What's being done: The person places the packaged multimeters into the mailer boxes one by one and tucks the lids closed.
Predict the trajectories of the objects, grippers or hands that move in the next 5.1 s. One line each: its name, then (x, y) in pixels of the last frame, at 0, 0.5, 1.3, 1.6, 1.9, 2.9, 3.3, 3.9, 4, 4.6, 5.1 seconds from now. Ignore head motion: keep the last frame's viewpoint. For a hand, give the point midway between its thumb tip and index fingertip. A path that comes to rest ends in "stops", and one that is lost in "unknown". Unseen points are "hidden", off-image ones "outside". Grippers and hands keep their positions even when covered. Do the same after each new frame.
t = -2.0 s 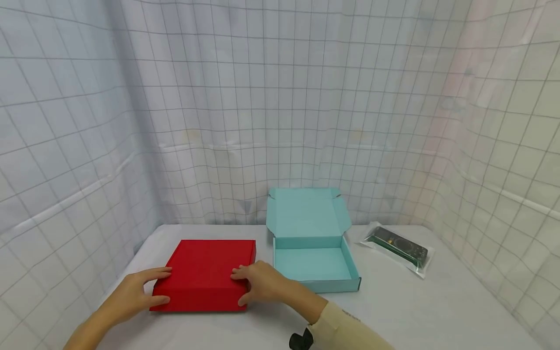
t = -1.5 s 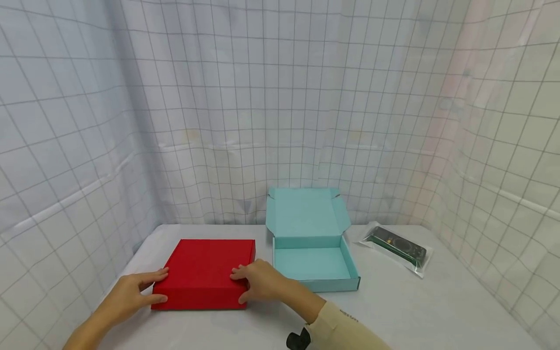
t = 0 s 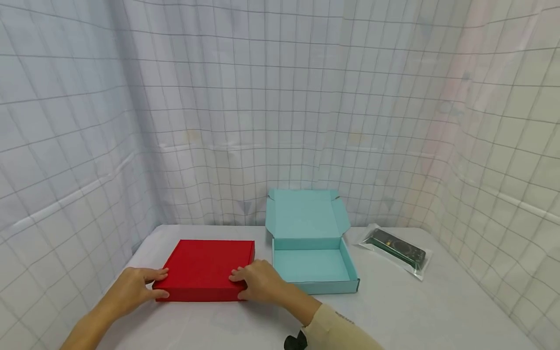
red mailer box: (207, 270) (210, 256) stops
left hand: (161, 283) (165, 269) (175, 254) (180, 248) (189, 246) (219, 235) (237, 238) (253, 243) (256, 244) (267, 260) (268, 269)
right hand: (224, 286) (224, 269) (232, 258) (239, 252) (246, 246) (283, 237) (300, 237) (326, 236) (330, 234) (355, 229) (376, 230)

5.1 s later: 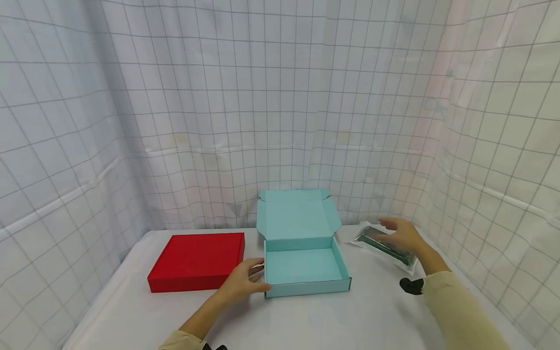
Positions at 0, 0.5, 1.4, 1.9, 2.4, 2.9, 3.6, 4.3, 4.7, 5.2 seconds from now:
multimeter in a clear plastic bag: (386, 245) (386, 245) (385, 246) (391, 238) (388, 230) (375, 226) (351, 232) (330, 245) (320, 251) (306, 255)
right hand: (367, 228) (378, 235) (381, 247) (388, 240) (388, 233) (374, 228) (351, 234) (330, 246) (320, 250) (306, 254)

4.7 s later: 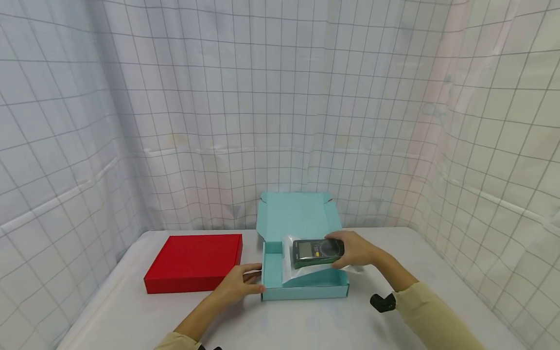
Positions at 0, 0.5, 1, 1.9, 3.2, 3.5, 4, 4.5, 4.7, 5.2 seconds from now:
multimeter in a clear plastic bag: (318, 253) (304, 257) (297, 262) (299, 267) stops
right hand: (317, 252) (304, 256) (296, 261) (295, 269) (304, 243) (312, 228) (327, 216) (329, 220) (327, 219) (323, 219)

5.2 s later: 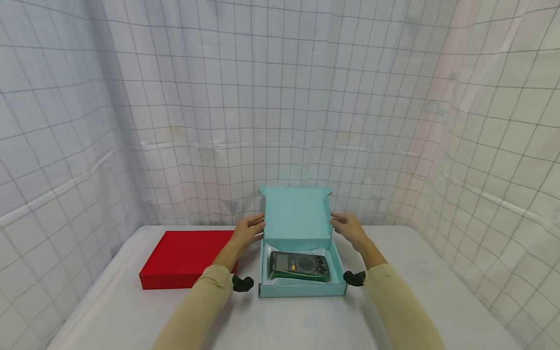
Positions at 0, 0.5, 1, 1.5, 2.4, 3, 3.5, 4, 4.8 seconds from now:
light blue mailer box: (299, 248) (299, 246) (300, 244) (300, 245) (302, 249) (302, 252) (303, 254) (302, 256) (302, 263)
left hand: (256, 219) (256, 220) (256, 224) (256, 228) (256, 237) (256, 239) (252, 236) (255, 233) (253, 241)
right hand: (322, 216) (323, 218) (323, 223) (325, 227) (323, 234) (325, 235) (330, 237) (333, 234) (334, 245)

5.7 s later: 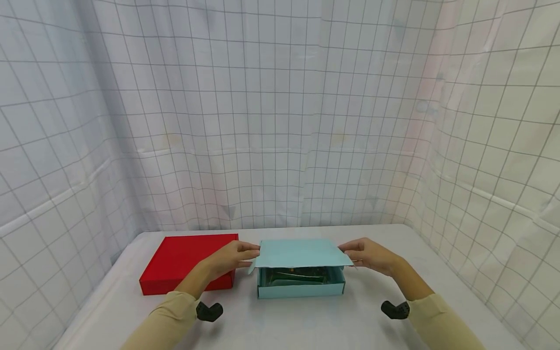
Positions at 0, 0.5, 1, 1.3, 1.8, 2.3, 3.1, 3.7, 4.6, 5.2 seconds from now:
left hand: (251, 251) (251, 256) (252, 259) (252, 260) (253, 263) (253, 264) (253, 266) (254, 269) (251, 273) (246, 291)
right hand: (331, 252) (331, 256) (331, 259) (329, 261) (329, 263) (328, 264) (328, 265) (327, 269) (309, 271) (302, 279)

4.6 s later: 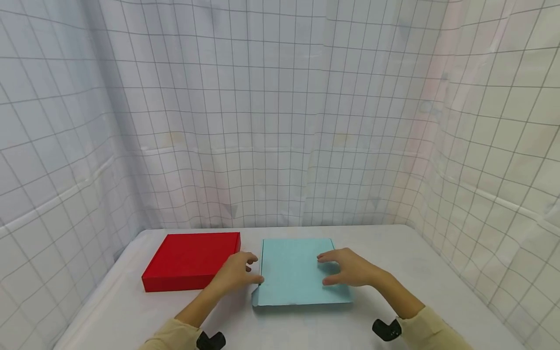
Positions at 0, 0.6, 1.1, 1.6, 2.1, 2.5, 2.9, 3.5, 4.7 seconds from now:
light blue mailer box: (301, 270) (301, 270) (300, 270) (300, 269) (295, 261) stops
left hand: (253, 271) (247, 289) (249, 294) (250, 293) (246, 284) (245, 278) (245, 277) (252, 268) (258, 269)
right hand: (310, 270) (303, 278) (303, 278) (303, 277) (298, 270) (296, 266) (296, 266) (302, 262) (330, 281)

